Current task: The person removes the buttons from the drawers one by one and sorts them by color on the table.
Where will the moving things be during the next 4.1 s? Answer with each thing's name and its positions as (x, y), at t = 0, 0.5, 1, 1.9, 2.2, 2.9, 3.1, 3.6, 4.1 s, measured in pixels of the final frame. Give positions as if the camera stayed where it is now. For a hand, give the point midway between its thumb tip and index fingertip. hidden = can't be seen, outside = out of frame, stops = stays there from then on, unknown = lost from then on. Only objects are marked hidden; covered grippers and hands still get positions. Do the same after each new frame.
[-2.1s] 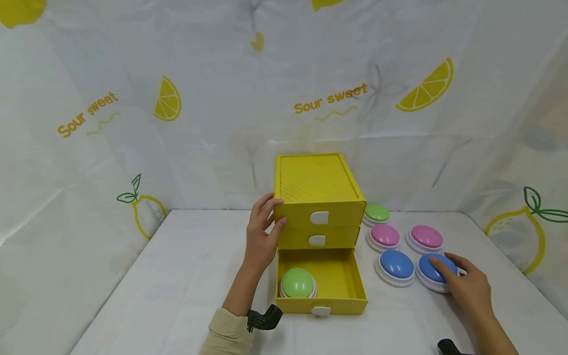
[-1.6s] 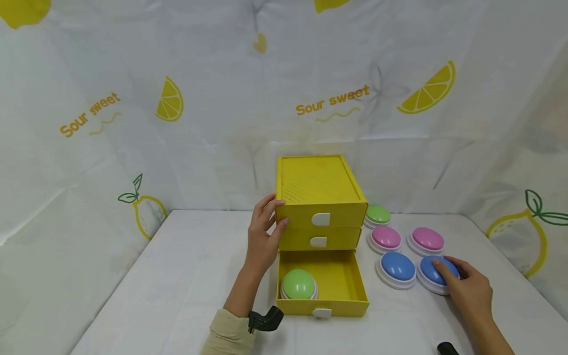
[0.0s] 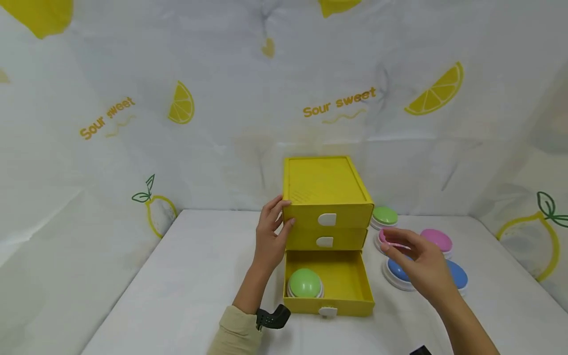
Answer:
right hand: (388, 237) (358, 226) (328, 247) (309, 269) (308, 274) (308, 277) stops

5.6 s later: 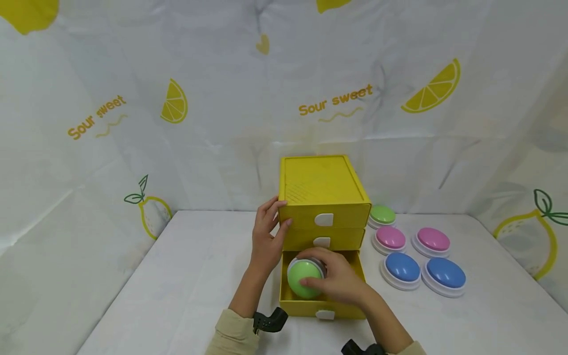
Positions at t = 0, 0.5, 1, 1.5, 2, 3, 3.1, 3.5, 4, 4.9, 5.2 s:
green button with white base: (306, 278) (329, 266) (384, 250) (411, 231) (422, 215) (419, 212) (418, 212) (414, 214) (412, 216) stops
right hand: (304, 272) (331, 257) (389, 238) (421, 218) (436, 203) (434, 203) (433, 203) (430, 206) (427, 210) (423, 219) (424, 219)

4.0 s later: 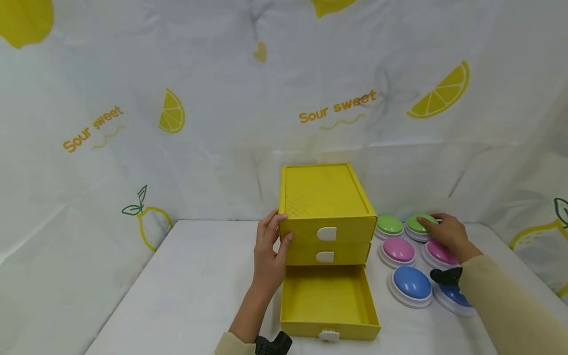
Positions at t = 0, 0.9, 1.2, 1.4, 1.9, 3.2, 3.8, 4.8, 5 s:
right hand: (437, 219) (433, 229) (434, 229) (435, 229) (438, 229) (370, 305) (353, 327) (341, 334) (342, 333)

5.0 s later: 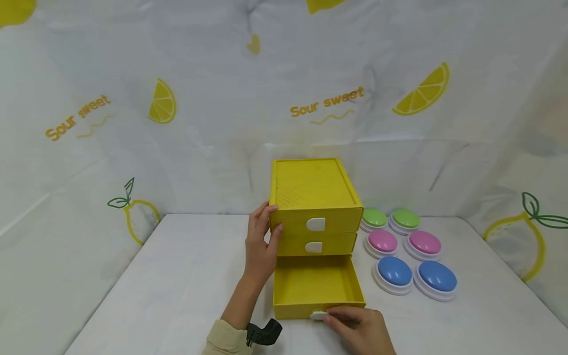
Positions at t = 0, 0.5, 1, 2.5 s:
yellow drawer with white handle: (318, 291) (317, 290) (316, 287) (313, 263)
right hand: (329, 319) (327, 314) (326, 310) (321, 268)

